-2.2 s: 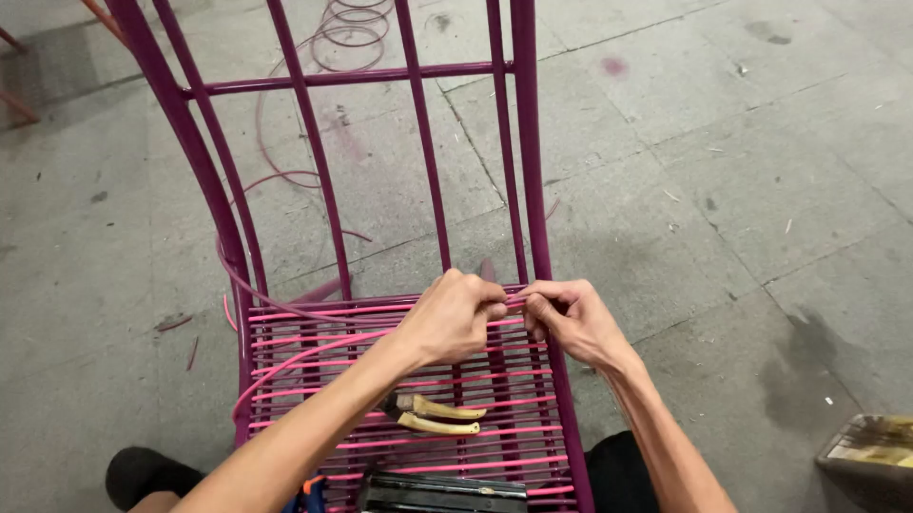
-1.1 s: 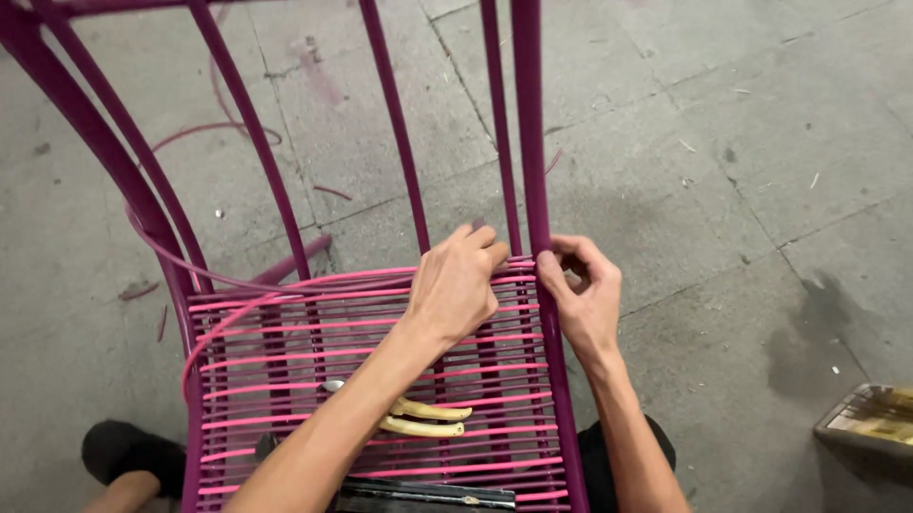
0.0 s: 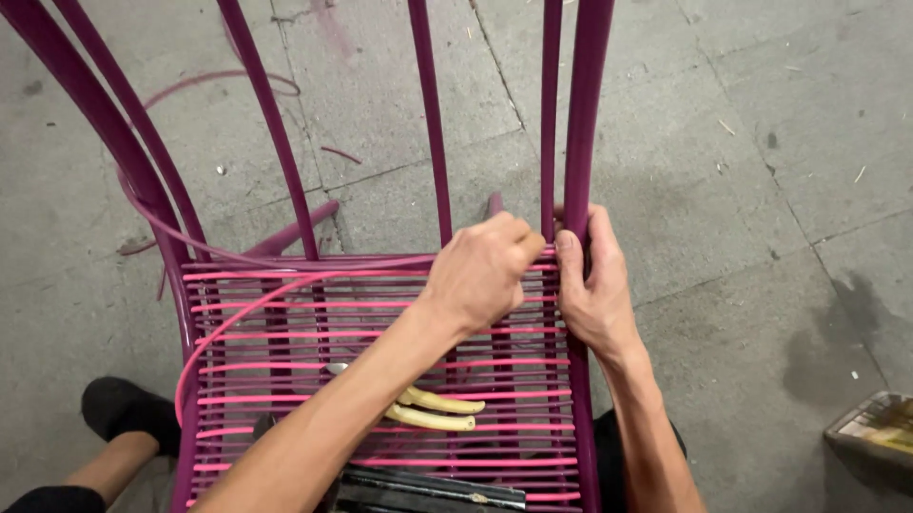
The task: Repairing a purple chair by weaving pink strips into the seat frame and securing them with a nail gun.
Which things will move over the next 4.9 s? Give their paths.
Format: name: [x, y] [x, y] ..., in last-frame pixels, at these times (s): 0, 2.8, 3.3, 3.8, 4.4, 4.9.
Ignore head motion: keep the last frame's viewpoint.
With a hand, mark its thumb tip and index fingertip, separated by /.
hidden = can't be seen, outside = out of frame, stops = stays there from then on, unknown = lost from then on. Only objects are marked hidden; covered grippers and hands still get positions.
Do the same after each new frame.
grey pneumatic nail gun: [428, 494] hidden [671, 364] [663, 356] hidden hidden
bright pink plastic strip: [285, 289] [292, 291] [295, 289] [296, 293] [306, 294] [316, 291]
long purple plastic strip: [185, 239] [234, 270] [238, 269] [247, 275] [207, 254] [226, 251]
left hand: [513, 265]/[528, 250] [501, 260]/[502, 243] [505, 262]/[506, 243] [508, 266]/[507, 247] [511, 267]/[518, 254] [530, 251]/[529, 243]

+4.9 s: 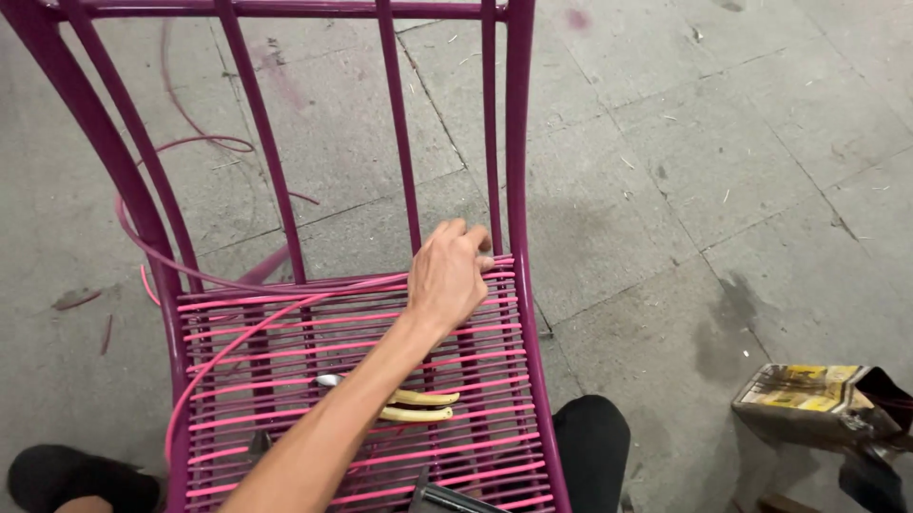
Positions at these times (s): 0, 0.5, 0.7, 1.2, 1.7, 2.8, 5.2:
bright pink plastic strip: [285, 309] [269, 316] [264, 323] [229, 319] [244, 306] [235, 307] [252, 316]
long purple plastic strip: [193, 274] [169, 276] [175, 282] [144, 264] [144, 243] [145, 245] [139, 271]
left hand: [484, 260]/[483, 254] [471, 267]/[474, 262] [462, 273]/[464, 254] [356, 299]/[379, 264] [369, 289]/[387, 267] [353, 296]/[385, 261] [371, 277]/[370, 268]

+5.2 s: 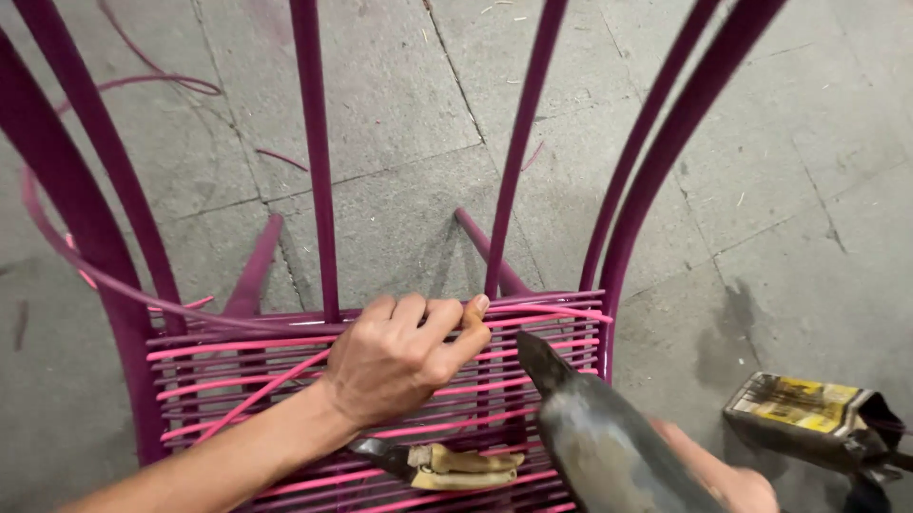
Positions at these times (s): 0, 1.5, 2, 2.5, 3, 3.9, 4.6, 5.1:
grey pneumatic nail gun: hidden [625, 401] [578, 412] [520, 471] outside stops
bright pink plastic strip: [307, 365] [301, 354] [309, 372] [293, 378] [282, 387] [403, 312] [394, 314] [399, 306]
long purple plastic strip: [143, 298] [151, 298] [160, 305] [155, 290] [196, 292] [134, 256] [119, 257] [120, 250]
left hand: [468, 323]/[465, 308] [472, 301]/[455, 309] [470, 322]/[471, 311] [457, 333]/[472, 312] [471, 331]/[438, 326] [323, 340]/[366, 303] [342, 328]/[354, 316] [335, 321]/[352, 306]

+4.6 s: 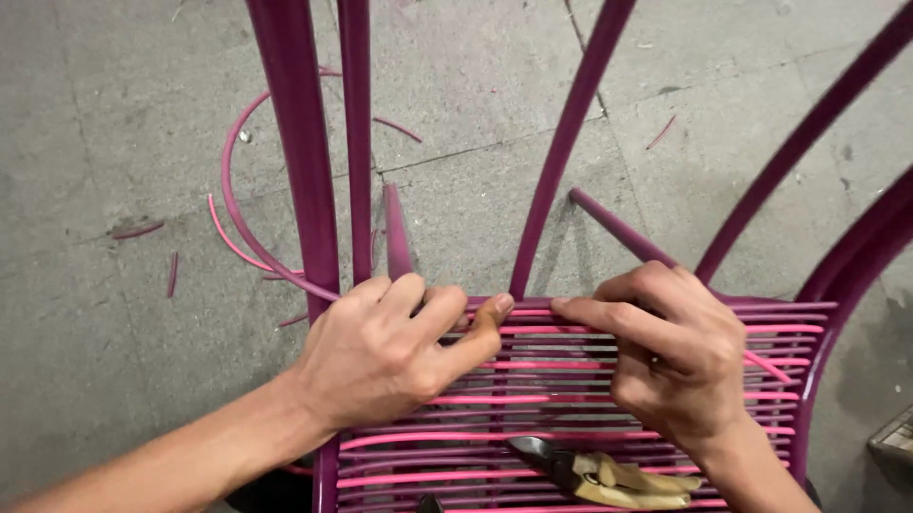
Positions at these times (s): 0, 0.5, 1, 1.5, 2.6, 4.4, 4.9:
grey pneumatic nail gun: outside outside outside [716, 506] [685, 411] hidden outside
bright pink plastic strip: [531, 312] [539, 304] [559, 305] [548, 316] [280, 392] [545, 309] [535, 320]
long purple plastic strip: [250, 239] [252, 233] [239, 231] [242, 237] [247, 248] [246, 203] [254, 215]
left hand: [474, 326]/[487, 312] [465, 317]/[484, 301] [454, 314]/[487, 287] [457, 323]/[475, 299] [454, 333]/[473, 302] [448, 318]/[483, 291] [449, 322]/[482, 294]
right hand: [633, 331]/[567, 299] [635, 353]/[573, 311] unknown

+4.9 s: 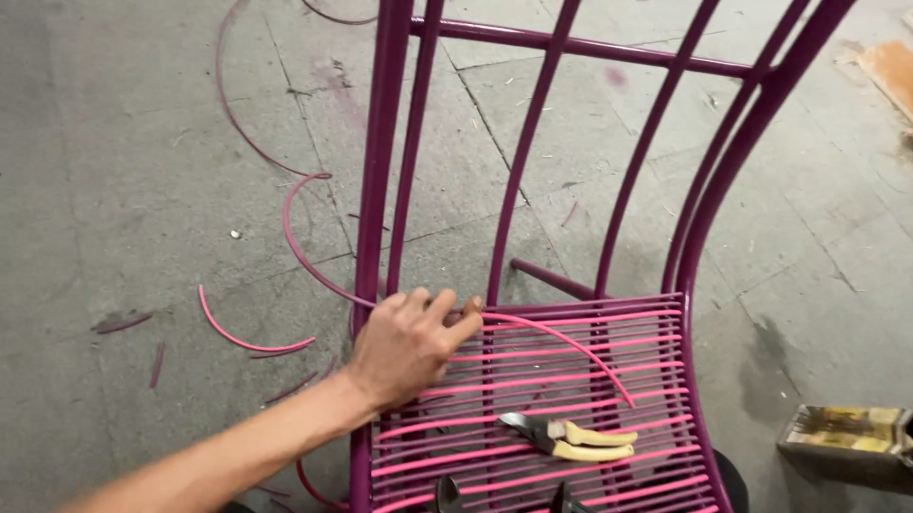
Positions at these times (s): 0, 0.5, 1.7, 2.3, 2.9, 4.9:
bright pink plastic strip: [514, 319] [327, 388] [218, 399] [216, 399] [209, 399] [463, 320]
long purple plastic strip: [297, 251] [312, 264] [267, 274] [254, 272] [235, 281] [351, 185]
left hand: [448, 329]/[472, 305] [447, 329]/[444, 303] [337, 320]/[343, 310] [328, 300]/[325, 291] [331, 327]/[349, 308] [367, 304]/[379, 301]

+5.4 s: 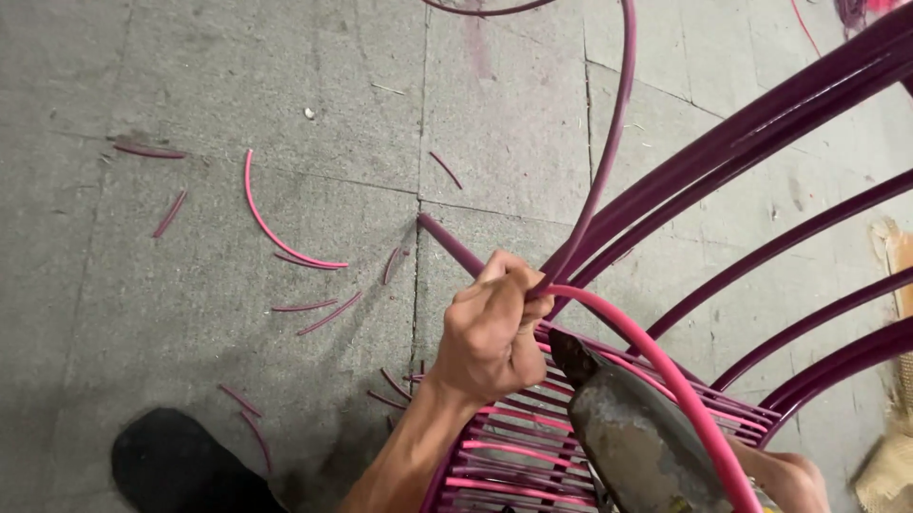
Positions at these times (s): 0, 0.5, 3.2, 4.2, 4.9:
grey pneumatic nail gun: [642, 442] [659, 442] outside outside outside
yellow-handled pruning shears: [612, 503] [612, 503] [612, 503] [597, 485] [637, 295]
bright pink plastic strip: [642, 342] [644, 340] [444, 227] [268, 230] [222, 247]
long purple plastic strip: [613, 143] [609, 137] [485, 172] [476, 210] [462, 196]
left hand: [529, 293]/[537, 297] [529, 295]/[537, 283] [529, 278]/[513, 259] [498, 288]/[502, 283] [516, 261]/[512, 278]
right hand: [770, 469]/[764, 411] [814, 455]/[807, 414] outside outside/[603, 463] [668, 325]/[646, 270]

